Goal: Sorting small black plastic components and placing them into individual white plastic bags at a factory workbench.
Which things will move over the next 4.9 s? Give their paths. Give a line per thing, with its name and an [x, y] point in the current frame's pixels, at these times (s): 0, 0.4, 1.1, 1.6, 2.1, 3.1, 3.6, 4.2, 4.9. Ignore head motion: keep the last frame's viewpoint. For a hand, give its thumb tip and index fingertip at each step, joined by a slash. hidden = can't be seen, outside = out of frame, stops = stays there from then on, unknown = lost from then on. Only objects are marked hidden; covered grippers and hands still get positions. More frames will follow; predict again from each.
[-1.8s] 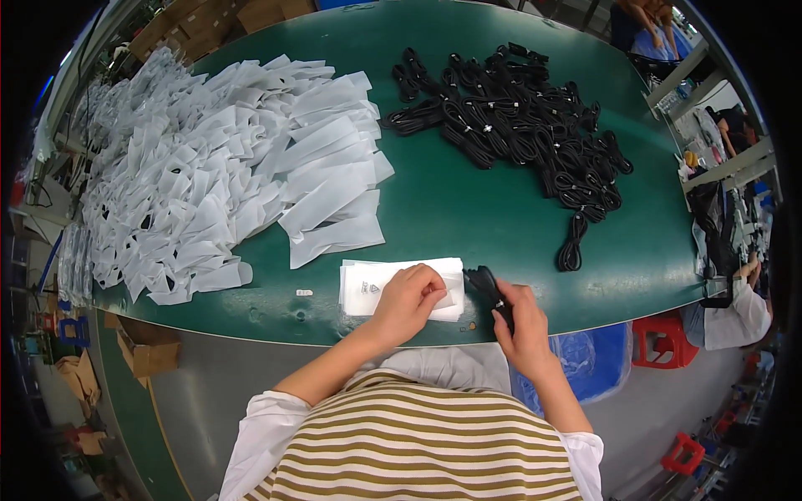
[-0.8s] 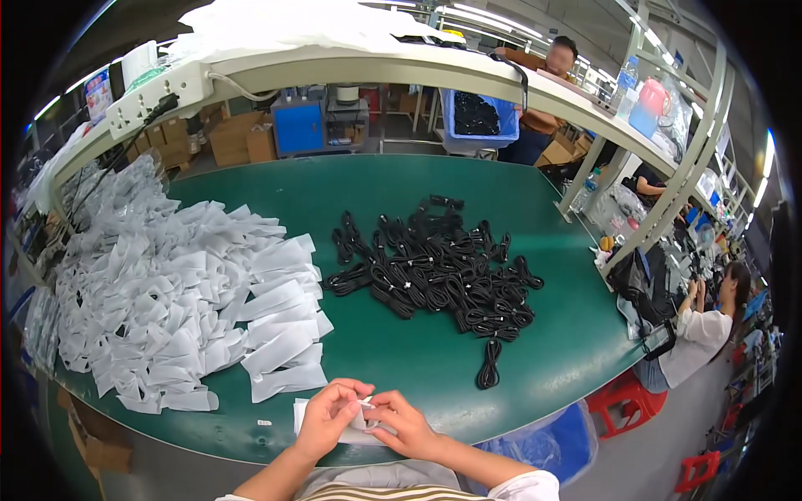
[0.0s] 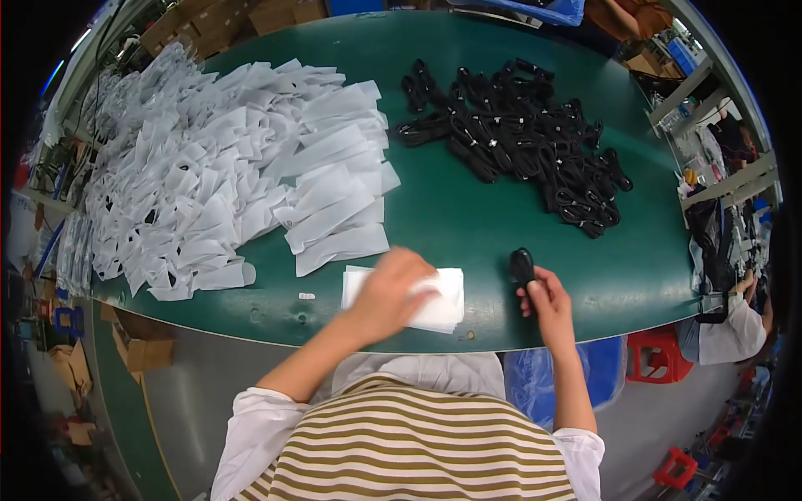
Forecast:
coiled black cable: [524, 273] [482, 311] [466, 302] hidden hidden hidden hidden hidden hidden
coiled black cable: hidden hidden hidden hidden hidden [478, 188] [501, 270] [474, 314] [443, 286]
coiled black cable: hidden hidden hidden hidden hidden hidden [509, 279] [518, 297] [518, 297]
white plastic bag: [407, 298] [398, 298] [425, 307] [377, 265] [343, 195] hidden hidden hidden hidden
white plastic bag: hidden hidden hidden hidden [404, 299] [404, 299] [404, 299] [400, 298] [428, 301]
left hand: [424, 283]/[429, 269] [442, 309]/[438, 306] [446, 303]/[440, 299] [388, 277]/[380, 260] [355, 263]/[345, 210] [393, 331]/[412, 287] [449, 311]/[447, 299] [443, 307]/[442, 305] [428, 287]/[425, 284]
right hand: [530, 288]/[533, 268] [489, 324]/[489, 299] [475, 305]/[478, 286] [400, 264]/[396, 248] [367, 188]/[355, 170] [476, 197]/[479, 181] [498, 280]/[499, 258] [477, 325]/[476, 309] [450, 310]/[458, 288]

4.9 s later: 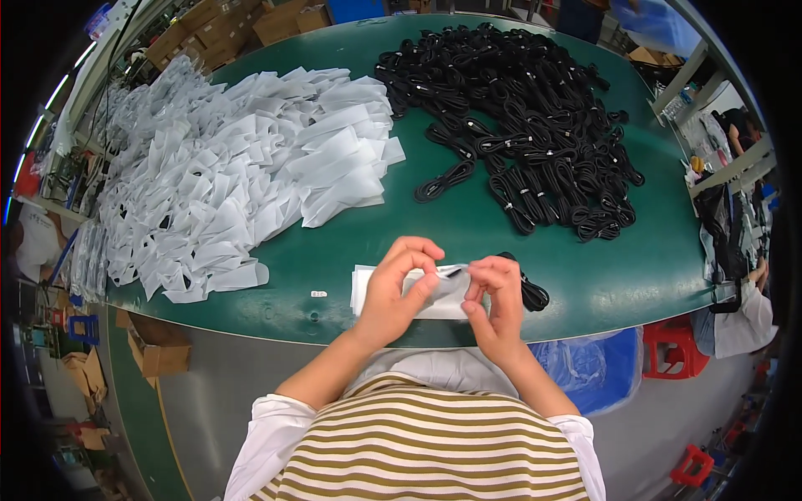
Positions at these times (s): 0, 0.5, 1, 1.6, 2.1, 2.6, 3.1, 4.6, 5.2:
coiled black cable: [526, 286] [519, 272] [496, 295] [481, 303] hidden hidden hidden hidden hidden
coiled black cable: [510, 204] [510, 204] [510, 204] [510, 204] [510, 203] [501, 286] [487, 316] hidden hidden
coiled black cable: [445, 180] [445, 180] [445, 180] [445, 180] [445, 180] [445, 180] [445, 180] [453, 192] [497, 290]
white plastic bag: [436, 289] [360, 217] [354, 217] [354, 217] [354, 217] [354, 217] [354, 217] hidden hidden
white plastic bag: hidden [414, 291] [406, 291] [441, 300] [357, 205] [381, 241] [381, 241] [358, 211] [345, 234]
white plastic bag: hidden hidden hidden hidden [414, 291] [407, 292] [409, 282] [339, 192] hidden
left hand: [437, 276]/[434, 274] [367, 205]/[357, 196] [456, 299]/[452, 293] [452, 297]/[452, 296] [358, 200]/[351, 190] [453, 299]/[450, 294] [459, 311]/[460, 306] [337, 226]/[349, 198] [459, 307]/[460, 297]
right hand: [459, 299]/[467, 276] [516, 285]/[526, 265] [502, 306]/[507, 284] [476, 310]/[475, 290] [516, 216]/[520, 202] [519, 303]/[517, 286] [487, 327]/[482, 312] [470, 198]/[460, 182] [509, 300]/[509, 278]

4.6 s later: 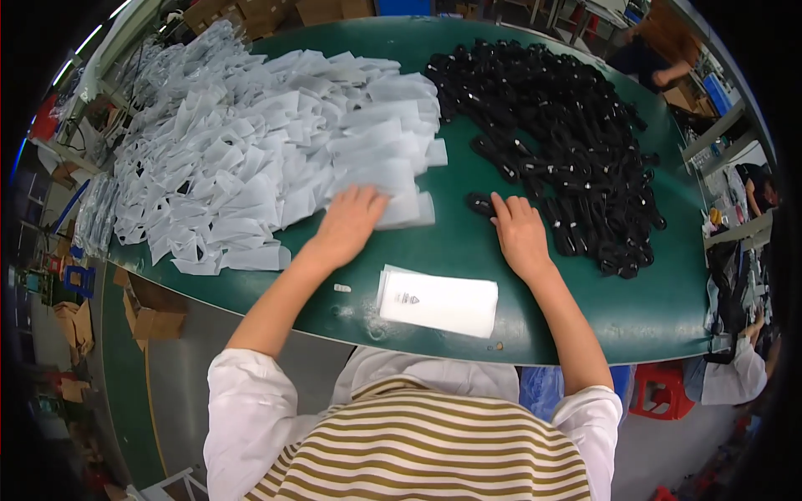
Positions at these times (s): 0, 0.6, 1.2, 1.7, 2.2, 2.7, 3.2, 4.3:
coiled black cable: [489, 208] [519, 311] [509, 332] hidden hidden hidden hidden hidden
coiled black cable: hidden [561, 225] [561, 225] [561, 225] [547, 239] [523, 307] [507, 336] [468, 295]
white plastic bag: [391, 210] [377, 232] stops
white plastic bag: [439, 302] [426, 301] [448, 292] [380, 228] hidden hidden hidden hidden
white plastic bag: hidden hidden hidden [450, 302] [435, 300] [433, 302] [437, 296] [460, 305]
left hand: [367, 222]/[385, 196] [478, 322]/[480, 312] [481, 328]/[482, 324] [365, 199]/[372, 199] [476, 316]/[480, 301] [473, 305]/[470, 303] [477, 317]/[479, 314] [465, 271]/[467, 273]
right hand: [504, 216]/[496, 198] [527, 321]/[531, 301] [504, 337]/[505, 320] [539, 259]/[549, 240] [552, 257]/[563, 242] [533, 324]/[539, 314] [515, 332]/[515, 330] [479, 305]/[477, 285]

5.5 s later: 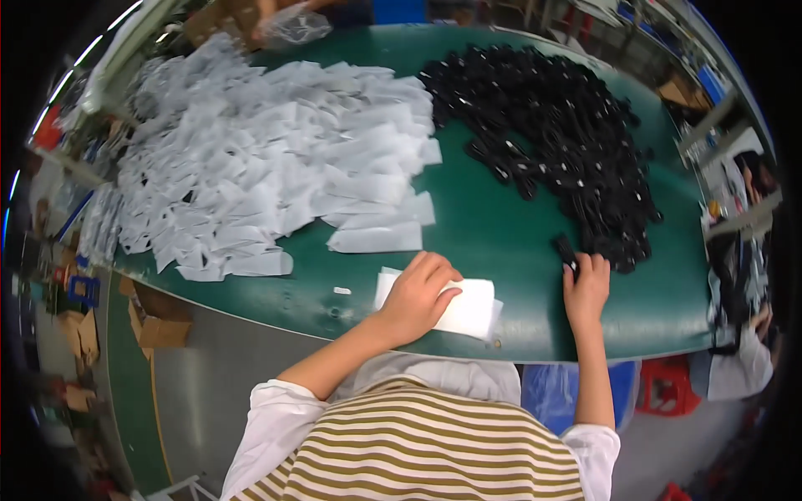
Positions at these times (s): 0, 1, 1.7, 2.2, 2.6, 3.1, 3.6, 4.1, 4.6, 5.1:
coiled black cable: [568, 257] [505, 328] [501, 326] hidden hidden hidden hidden hidden hidden hidden
coiled black cable: hidden [492, 166] [492, 166] [492, 166] [492, 166] [502, 187] [532, 244] [504, 325] [494, 334] [495, 339]
white plastic bag: [445, 303] [432, 305] [438, 291] [460, 297] [374, 212] hidden hidden hidden hidden hidden
left hand: [455, 297]/[457, 281] [472, 317]/[470, 313] [474, 315]/[472, 311] [467, 301]/[466, 289] [377, 260]/[398, 222] [372, 233]/[397, 197] [472, 321]/[475, 305] [472, 316]/[469, 311] stops
right hand: [571, 269]/[580, 256] [512, 340]/[511, 321] [495, 326]/[501, 315] [473, 305]/[475, 296] [510, 234]/[509, 224] [509, 210]/[515, 198] [540, 253]/[543, 246] [519, 336]/[520, 316] [507, 327]/[498, 329] [504, 329]/[495, 334]

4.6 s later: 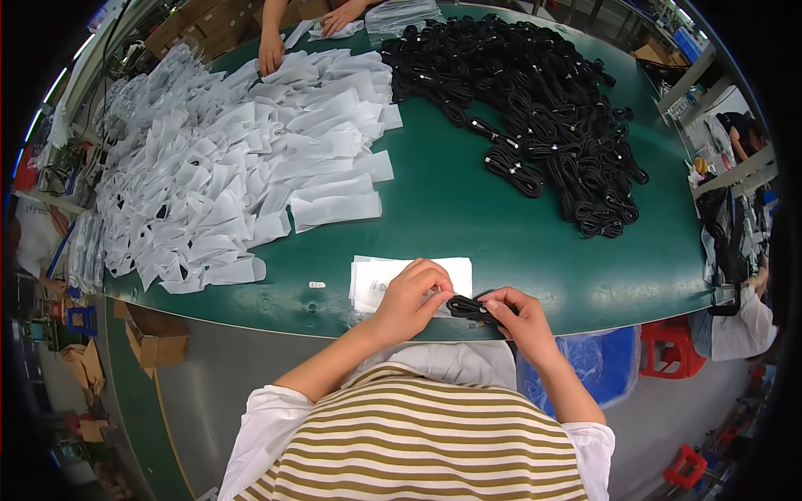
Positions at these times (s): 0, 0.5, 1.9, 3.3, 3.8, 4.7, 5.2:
coiled black cable: [511, 175] [511, 175] [499, 183] [488, 305] [474, 299] hidden hidden
coiled black cable: [519, 165] [519, 165] [519, 165] [519, 165] [519, 165] [504, 232] [494, 303]
white plastic bag: [405, 288] [402, 274] [347, 173] hidden hidden hidden hidden
white plastic bag: hidden hidden [412, 288] [410, 282] [434, 297] [333, 233] [333, 233]
white plastic bag: hidden hidden hidden hidden hidden [424, 288] [407, 288]
left hand: [448, 295]/[446, 291] [447, 295]/[447, 294] [358, 172]/[352, 162] [453, 299]/[452, 296] [446, 289]/[442, 288] [425, 276]/[425, 264] [451, 297]/[448, 292]
right hand: [488, 300]/[480, 303] [487, 302]/[477, 309] [513, 206]/[514, 186] [489, 316]/[486, 296] [472, 311]/[475, 289] [508, 248]/[512, 227] [504, 320]/[506, 294]

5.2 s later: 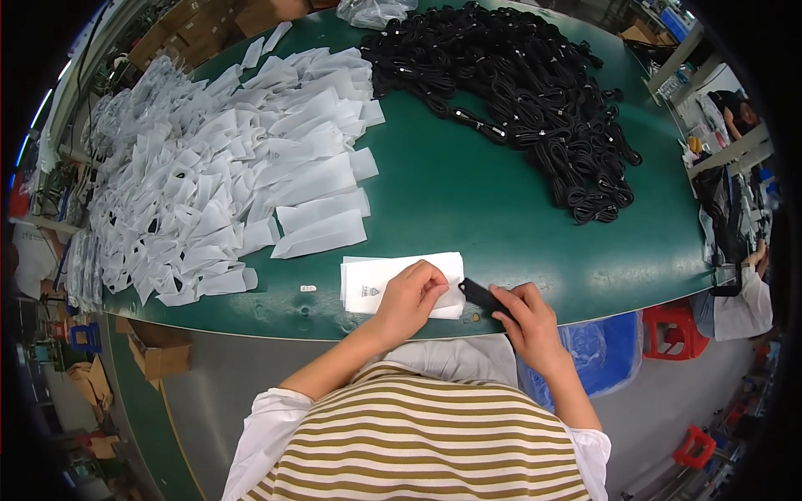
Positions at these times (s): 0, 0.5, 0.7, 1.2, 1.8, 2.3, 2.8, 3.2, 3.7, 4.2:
coiled black cable: [485, 298] [475, 307] [441, 279] hidden hidden hidden hidden hidden hidden hidden
coiled black cable: hidden hidden hidden [554, 176] [490, 282] [480, 297] [479, 305] [302, 168] hidden hidden
coiled black cable: hidden hidden hidden hidden [602, 229] [602, 229] [602, 229] [596, 218] [596, 236] [527, 251]
white plastic bag: [399, 286] [431, 299] [426, 290] [328, 188] [314, 198] [314, 198] [314, 198] hidden hidden hidden
white plastic bag: hidden hidden hidden [405, 283] [399, 284] [397, 282] [434, 298] [317, 196] [269, 172] [307, 176]
left hand: [443, 292]/[440, 287] [446, 301]/[445, 298] [417, 269]/[414, 270] [330, 175]/[323, 165] [449, 292]/[446, 287] [442, 289]/[440, 289] [446, 293]/[444, 292] [287, 190]/[301, 169] [258, 156]/[256, 151] [444, 293]/[443, 282]
right hand: [499, 313]/[499, 286] [468, 305]/[468, 284] [459, 295]/[457, 271] [548, 188]/[557, 172] [502, 299]/[502, 270] [497, 313]/[492, 288] [468, 307]/[467, 286] [577, 223]/[588, 213] [590, 249]/[600, 239] [538, 266]/[537, 247]

